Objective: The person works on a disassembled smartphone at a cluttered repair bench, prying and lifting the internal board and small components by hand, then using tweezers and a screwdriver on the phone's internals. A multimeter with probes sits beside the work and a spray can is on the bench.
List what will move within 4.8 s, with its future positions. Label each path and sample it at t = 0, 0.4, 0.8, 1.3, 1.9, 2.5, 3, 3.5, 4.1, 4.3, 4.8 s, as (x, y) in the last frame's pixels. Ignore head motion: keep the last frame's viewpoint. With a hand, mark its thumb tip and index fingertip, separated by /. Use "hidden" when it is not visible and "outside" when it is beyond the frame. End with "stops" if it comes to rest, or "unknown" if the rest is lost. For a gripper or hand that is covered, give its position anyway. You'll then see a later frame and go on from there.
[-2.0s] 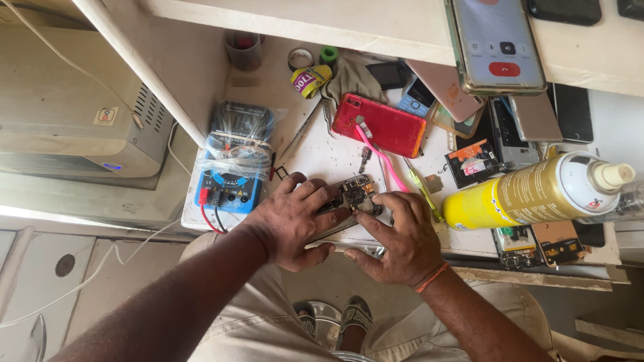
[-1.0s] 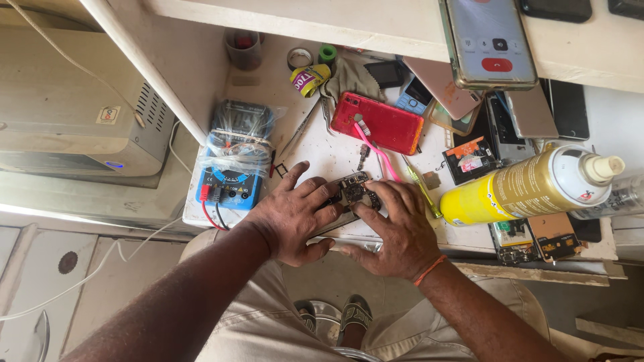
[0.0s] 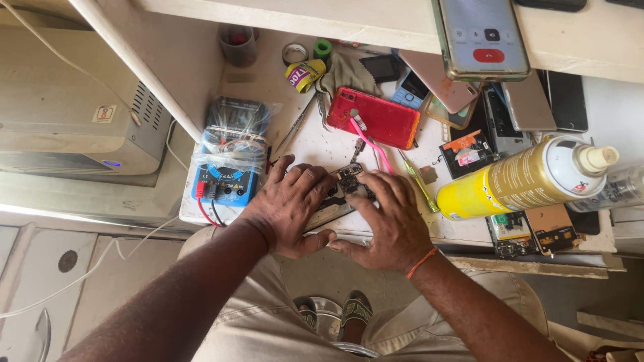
disassembled smartphone: (330, 196) (333, 189) (340, 183) (345, 174) (351, 171) (356, 170) (354, 173) (352, 173) (355, 173) (358, 174) (353, 176)
left hand: (329, 239)/(332, 174) (330, 218)/(323, 146) (330, 149)/(338, 136) (336, 220)/(323, 187) (341, 212)/(345, 198) (360, 184)/(356, 161) (357, 177)/(356, 166) (346, 173)/(342, 161) (361, 171)/(352, 156) (375, 159)/(375, 145) (371, 159)/(367, 154)
right hand: (332, 244)/(353, 197) (337, 230)/(361, 178) (348, 218)/(370, 168) (359, 211)/(379, 164) (363, 210)/(379, 152) (366, 211)/(387, 155) (360, 216)/(388, 140) (356, 216)/(388, 141) (359, 217)/(389, 142) (362, 219)/(393, 146) (359, 219)/(389, 151)

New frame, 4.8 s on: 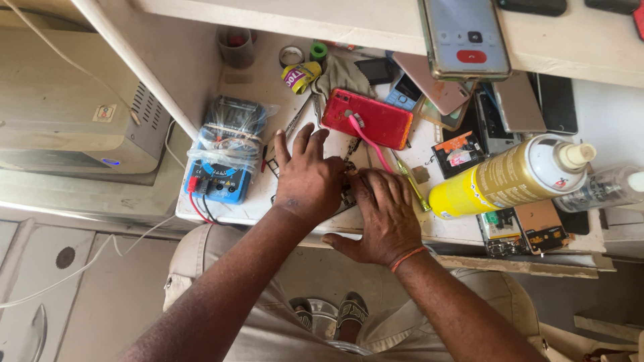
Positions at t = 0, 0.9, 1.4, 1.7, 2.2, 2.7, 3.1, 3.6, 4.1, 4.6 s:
disassembled smartphone: (321, 195) (317, 197) (315, 195) (318, 194) (331, 192) (337, 190) (338, 194) (345, 200) stops
left hand: (339, 178)/(336, 173) (369, 228)/(367, 214) (364, 227)/(351, 190) (324, 179)/(326, 166) (321, 188)/(331, 174) (324, 192)/(339, 173) (327, 195)/(334, 174) (333, 201)/(343, 178) (330, 206)/(346, 183) (331, 206)/(348, 185)
right hand: (324, 237)/(352, 173) (352, 212)/(358, 172) (350, 214)/(355, 171) (330, 233)/(345, 176) (331, 236)/(344, 173) (337, 236)/(350, 170) (344, 232)/(356, 177) (349, 235)/(360, 183) (349, 238)/(363, 192) (346, 236)/(358, 184)

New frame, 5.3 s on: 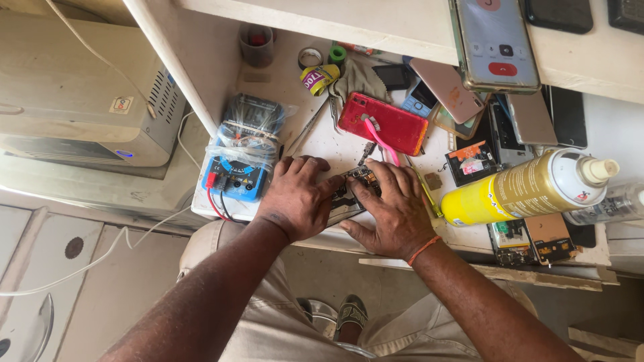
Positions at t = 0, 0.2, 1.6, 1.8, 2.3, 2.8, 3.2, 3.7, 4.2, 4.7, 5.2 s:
disassembled smartphone: (339, 198) (340, 197) (344, 198) (345, 197) (348, 196) (348, 196) (348, 192) stops
left hand: (326, 200)/(342, 180) (328, 200)/(344, 178) (331, 198)/(347, 176) (335, 198)/(350, 176) (336, 197)/(354, 174) (338, 196)/(356, 173) (339, 194)/(351, 173) (339, 193)/(351, 170) (341, 190)/(349, 164) stops
right hand: (340, 224)/(353, 180) (341, 223)/(355, 179) (348, 220)/(357, 178) (349, 219)/(359, 178) (353, 217)/(367, 168) (353, 207)/(364, 173) (358, 202)/(373, 164) (355, 208)/(363, 176) (359, 193)/(369, 180) (351, 209)/(364, 170) (351, 210)/(365, 173)

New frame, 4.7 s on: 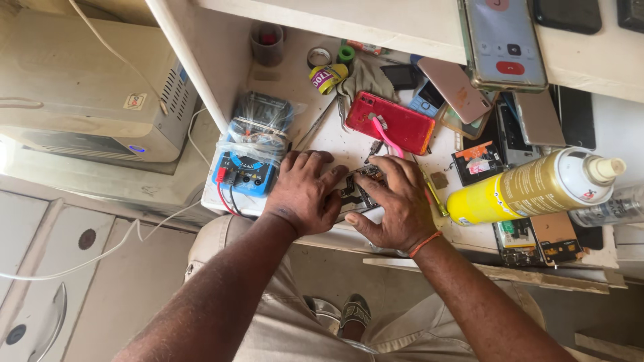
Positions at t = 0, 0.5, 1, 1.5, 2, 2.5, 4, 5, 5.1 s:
left hand: (335, 198)/(343, 169) (334, 197)/(344, 170) (333, 191)/(344, 168) (334, 190)/(344, 165) (333, 192)/(343, 168) (332, 192)/(341, 165) (324, 186)/(325, 178) (330, 202)/(321, 171) (330, 203)/(322, 169)
right hand: (346, 216)/(359, 176) (345, 216)/(360, 179) (371, 197)/(371, 160) (397, 176)/(387, 156) (404, 133)/(401, 160) (394, 193)/(396, 190) (347, 234)/(351, 234) (366, 212)/(364, 205) (365, 211)/(365, 203)

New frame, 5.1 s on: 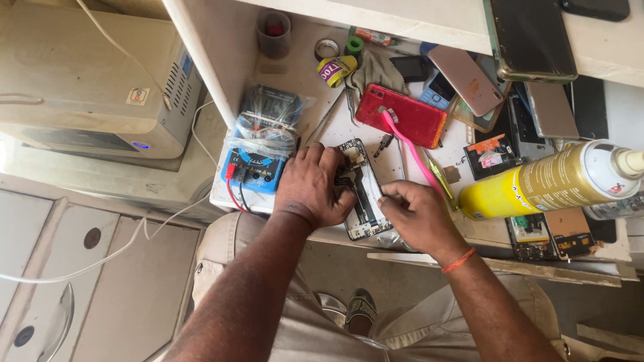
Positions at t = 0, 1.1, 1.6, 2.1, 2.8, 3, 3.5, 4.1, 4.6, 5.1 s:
left hand: (346, 194)/(337, 160) (349, 194)/(338, 157) (347, 193)/(336, 158) (348, 189)/(337, 155) (351, 188)/(341, 154) (351, 188)/(339, 154) (350, 188)/(340, 156) (349, 189)/(336, 159) (343, 177)/(343, 158) (341, 179)/(340, 149)
right hand: (381, 202)/(379, 195) (382, 221)/(390, 220) (387, 211)/(391, 213) (384, 207)/(390, 207) (386, 206)/(393, 211) (390, 207)/(395, 208) (396, 215)/(397, 215) (372, 203)/(376, 200) (371, 203)/(377, 203) (381, 203)/(380, 193)

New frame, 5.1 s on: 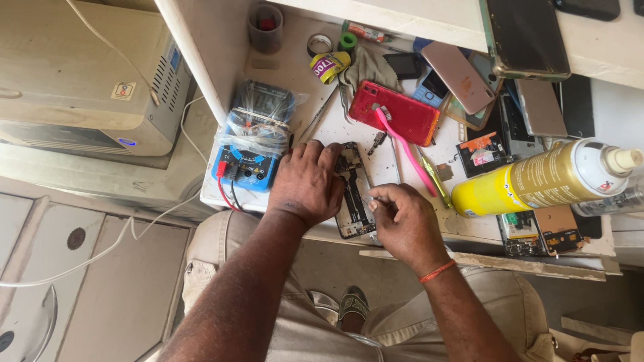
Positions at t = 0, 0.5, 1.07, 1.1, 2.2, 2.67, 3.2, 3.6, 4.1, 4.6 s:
left hand: (335, 179)/(333, 149) (333, 175)/(329, 166) (328, 180)/(332, 152) (328, 181)/(332, 152) (333, 178)/(337, 166) (342, 183)/(339, 160) (343, 188)/(340, 160) stops
right hand: (375, 203)/(374, 193) (383, 200)/(377, 193) (368, 207)/(371, 199) (368, 207)/(371, 201) (371, 216)/(373, 209) (383, 217)/(380, 217) (383, 223)/(383, 221) (383, 224)/(387, 219) (386, 225)/(390, 219) (382, 223)/(386, 213)

